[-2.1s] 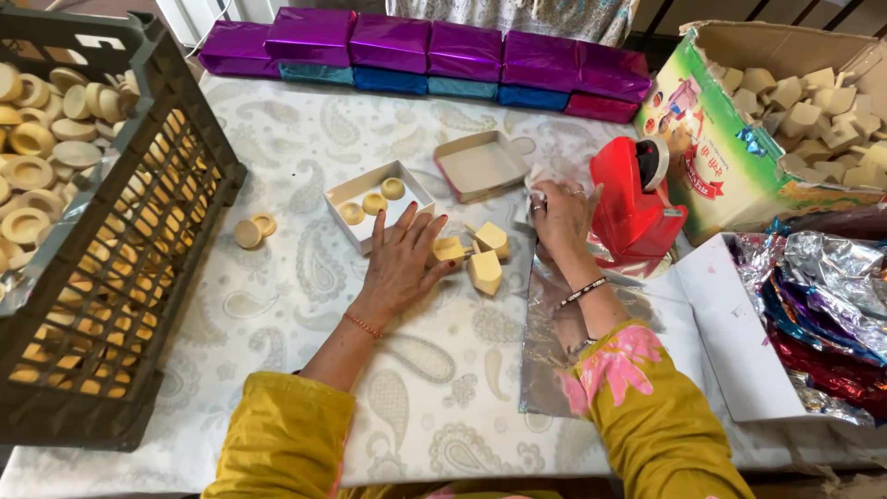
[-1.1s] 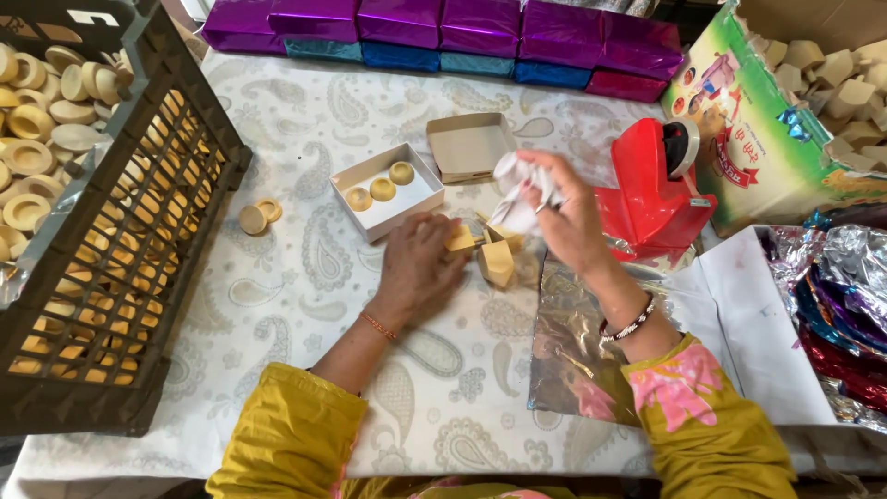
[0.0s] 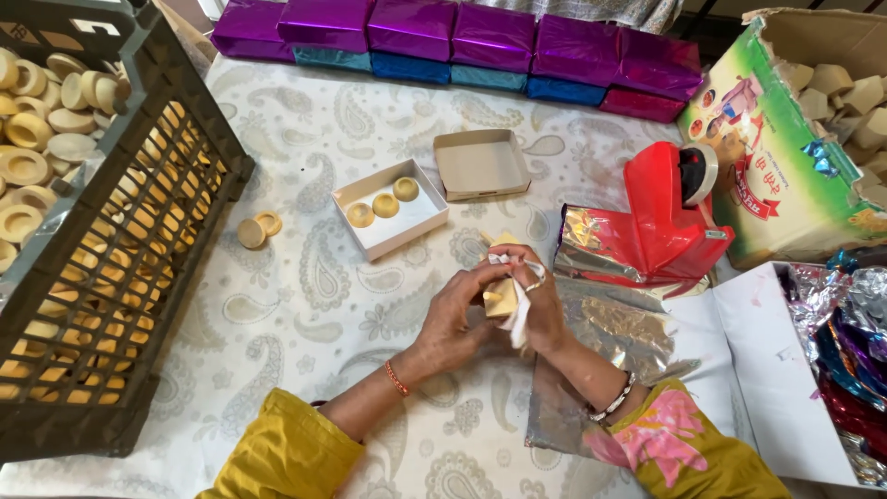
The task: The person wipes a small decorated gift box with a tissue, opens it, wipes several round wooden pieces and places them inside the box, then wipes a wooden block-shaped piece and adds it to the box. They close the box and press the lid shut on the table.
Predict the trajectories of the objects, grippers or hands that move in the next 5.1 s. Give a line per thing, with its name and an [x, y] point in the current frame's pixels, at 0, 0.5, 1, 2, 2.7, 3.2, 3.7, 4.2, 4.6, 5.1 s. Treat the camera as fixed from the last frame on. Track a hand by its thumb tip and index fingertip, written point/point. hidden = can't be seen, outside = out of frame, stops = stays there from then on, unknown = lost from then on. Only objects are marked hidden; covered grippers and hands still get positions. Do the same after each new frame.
white tissue: [518, 298] [510, 278] [529, 287] [518, 286] [526, 295] [505, 291] [536, 261] [523, 282] [512, 291] [488, 299]
wooden block with peg: [499, 297] [476, 269] [502, 289] [498, 289] [495, 283] [491, 280] [463, 240] [432, 244] stops
left hand: [504, 324]/[508, 269] [486, 286]/[476, 248] [501, 305]/[493, 271] [497, 307]/[501, 266] [483, 288]/[490, 310] [489, 297]/[494, 295] [449, 258]/[449, 259] [456, 285]/[482, 252] [484, 306]/[478, 269] [474, 312]/[476, 258]
right hand: [519, 260]/[495, 254] [495, 292]/[500, 261] [535, 259]/[524, 260] [516, 251]/[496, 254] [510, 281]/[513, 274] [489, 309]/[505, 262] [548, 234]/[538, 241] [523, 249]/[522, 249] [502, 268]/[505, 264] [471, 307]/[475, 285]

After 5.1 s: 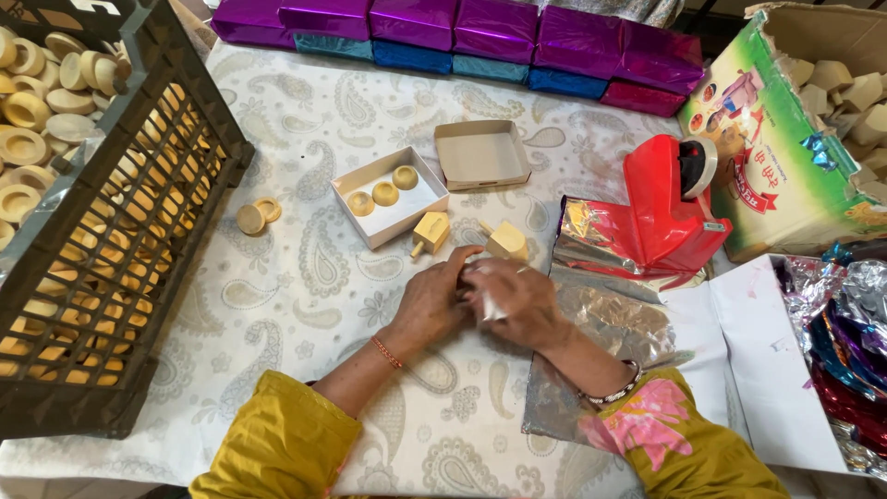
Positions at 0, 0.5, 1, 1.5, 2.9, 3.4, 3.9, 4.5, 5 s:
white tissue: [486, 288] [493, 292] [505, 292] [521, 274] [545, 261] [541, 267] [507, 293] [516, 258] [514, 277]
wooden block with peg: [488, 275] [493, 277] [497, 278] [507, 277] [514, 281] [512, 280] [494, 265] [472, 247] [473, 255]
wooden block with peg: [506, 240] [506, 240] [506, 240] [506, 240] [506, 240] [506, 240] [506, 240] [506, 240] [492, 258]
left hand: [472, 302]/[475, 248] [475, 290]/[468, 286] [486, 297]/[486, 297] [485, 289]/[490, 284] [502, 304]/[497, 299] [494, 296]/[500, 309] [492, 307]/[490, 308] [464, 269]/[454, 271] [474, 270]/[465, 241]
right hand: [470, 296]/[474, 274] [482, 278]/[478, 259] [503, 260]/[496, 260] [537, 254]/[513, 239] [534, 241]/[519, 255] [532, 252]/[529, 250] [494, 270]/[493, 267] [507, 264]/[510, 223] [494, 271]/[499, 252]

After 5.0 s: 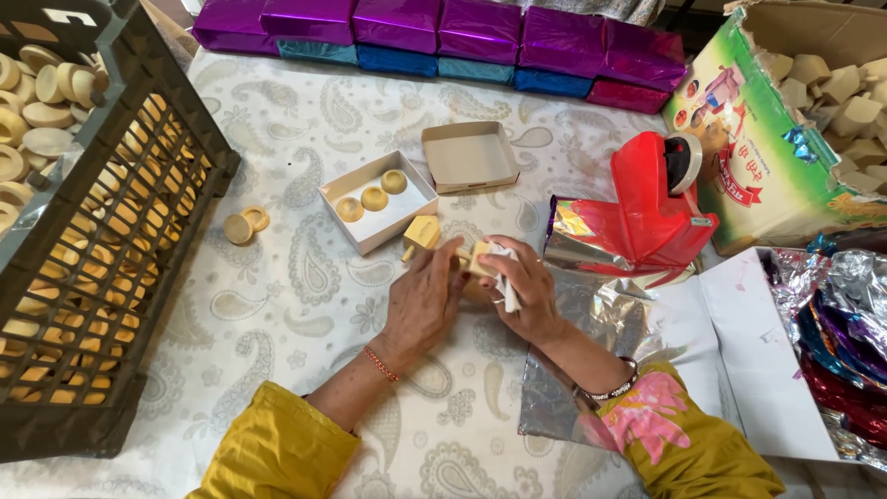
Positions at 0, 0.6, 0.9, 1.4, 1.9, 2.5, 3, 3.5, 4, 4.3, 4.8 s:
white tissue: [504, 277] [549, 257] [502, 295] [532, 267] [534, 280] [517, 278] [537, 276] [495, 310] [524, 286] [527, 276] [513, 288]
wooden block with peg: [482, 259] [500, 279] [500, 275] [498, 270] [498, 277] [492, 278] [500, 287] stops
left hand: [465, 272]/[455, 243] [481, 291]/[471, 290] [478, 295]/[474, 293] [478, 285]/[476, 284] [481, 291]/[489, 304] [486, 305]/[488, 301] [490, 309]/[495, 318] [480, 310]/[480, 304] [485, 297]/[490, 307] [488, 298]/[487, 306] [490, 307]/[487, 307]
right hand: [485, 272]/[490, 253] [543, 242]/[537, 244] [477, 280]/[481, 272] [531, 244]/[511, 239] [510, 259]/[513, 253] [501, 265]/[494, 258] [536, 255]/[520, 263] [479, 290]/[481, 274] [540, 246]/[516, 261] [550, 243]/[533, 250] [511, 248]/[497, 258]

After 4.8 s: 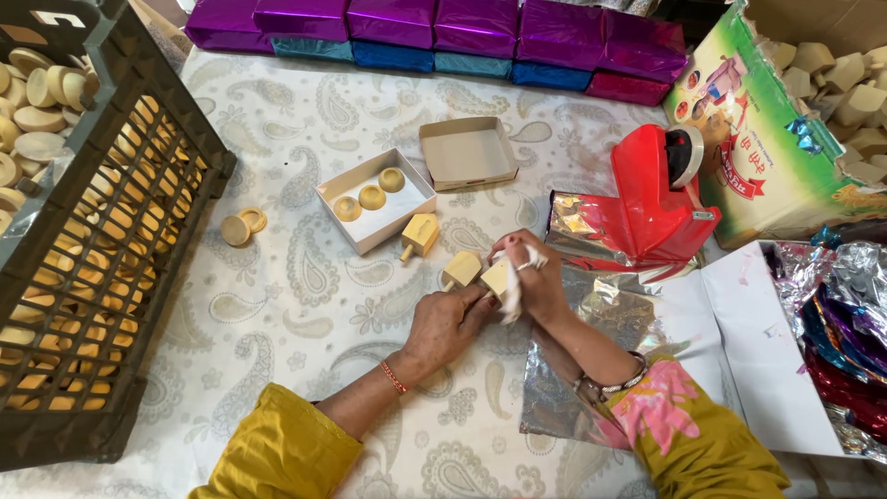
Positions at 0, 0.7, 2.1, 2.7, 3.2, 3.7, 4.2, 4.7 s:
white tissue: [513, 284] [504, 304] [565, 239] stops
wooden block with peg: [498, 277] [493, 277] [484, 238] [495, 221] [491, 225] [491, 224] [495, 222] [501, 221]
left hand: [489, 303]/[486, 303] [483, 301]/[486, 307] [486, 299]/[483, 284] [397, 193]/[403, 187] [386, 181]/[388, 180] [389, 170]/[377, 156] [400, 253]/[350, 178] [394, 256]/[353, 180]
right hand: [509, 244]/[496, 253] [496, 278]/[500, 269] [494, 267]/[496, 232] [500, 245]/[511, 213] [499, 247]/[510, 213] [500, 245]/[511, 212] [502, 242]/[513, 210] [515, 239]/[518, 210]

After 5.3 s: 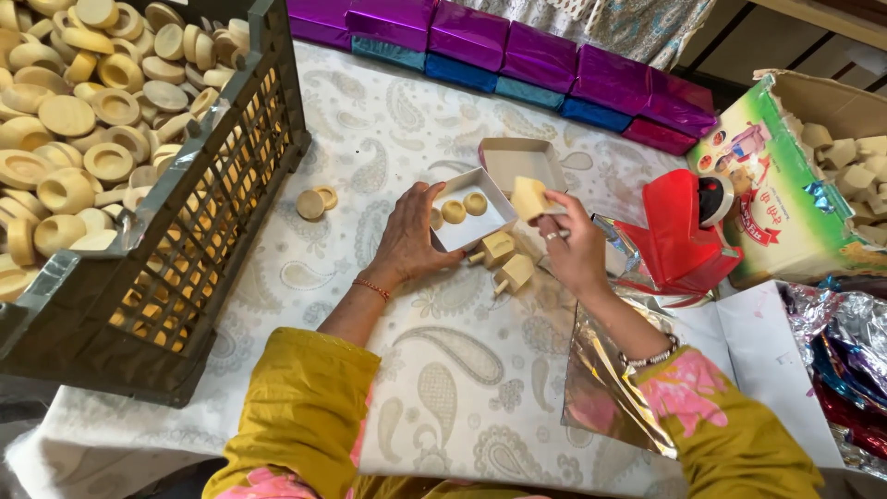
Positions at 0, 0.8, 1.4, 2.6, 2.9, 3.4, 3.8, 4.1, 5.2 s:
wooden block with peg: [496, 248] [496, 248] [496, 248] [454, 203] [450, 202] [463, 203] stops
wooden block with peg: [514, 273] [514, 273] [514, 273] [514, 273] [514, 273] [514, 273] [514, 273] [497, 263] [445, 203]
wooden block with peg: [529, 198] [476, 196] [487, 197] stops
small white box tray: [468, 211] [458, 217] [468, 212] [453, 224] [453, 224] [464, 218] [468, 217] [467, 217] [452, 228]
left hand: [460, 260]/[441, 183] [462, 261]/[441, 185] [465, 259]/[440, 184] [466, 260]/[441, 183] [465, 260]/[439, 182] [464, 243]/[432, 176] [438, 215]/[421, 176] [432, 203]/[415, 173] [418, 198]/[416, 177]
right hand: [541, 219]/[546, 193] [490, 210]/[493, 187] [499, 261]/[525, 243] [452, 211]/[454, 184] [455, 211]/[451, 185] [495, 223]/[498, 214] [513, 274]/[509, 238] [496, 274]/[502, 246] [444, 217]/[449, 194]

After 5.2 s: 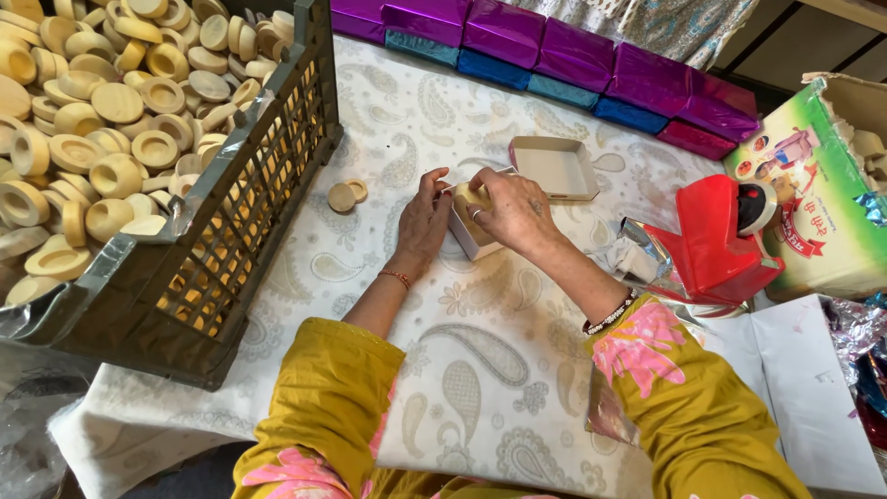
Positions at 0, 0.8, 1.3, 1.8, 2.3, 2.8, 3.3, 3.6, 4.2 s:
small white box tray: [478, 225] [490, 213] [494, 216] [492, 214] [485, 213] [493, 215] [491, 240] stops
decorated box lid: [553, 168] [553, 168] [553, 168] [553, 168] [551, 171] [592, 149] [529, 203] [502, 181] [479, 203]
left hand: [446, 192]/[445, 171] [469, 201]/[453, 171] [463, 198]/[453, 173] [455, 194]/[450, 171] [447, 192]/[443, 171] [453, 193]/[445, 166] [479, 197]/[470, 156] [457, 183]/[457, 166] [456, 201]/[430, 184]
right hand: [471, 213]/[478, 189] [515, 188]/[518, 181] [542, 236]/[545, 223] [602, 257]/[601, 248] [602, 220]/[600, 194] [600, 172]/[606, 167] [587, 196]/[576, 184] [572, 183]/[573, 147] [529, 195]/[529, 182]

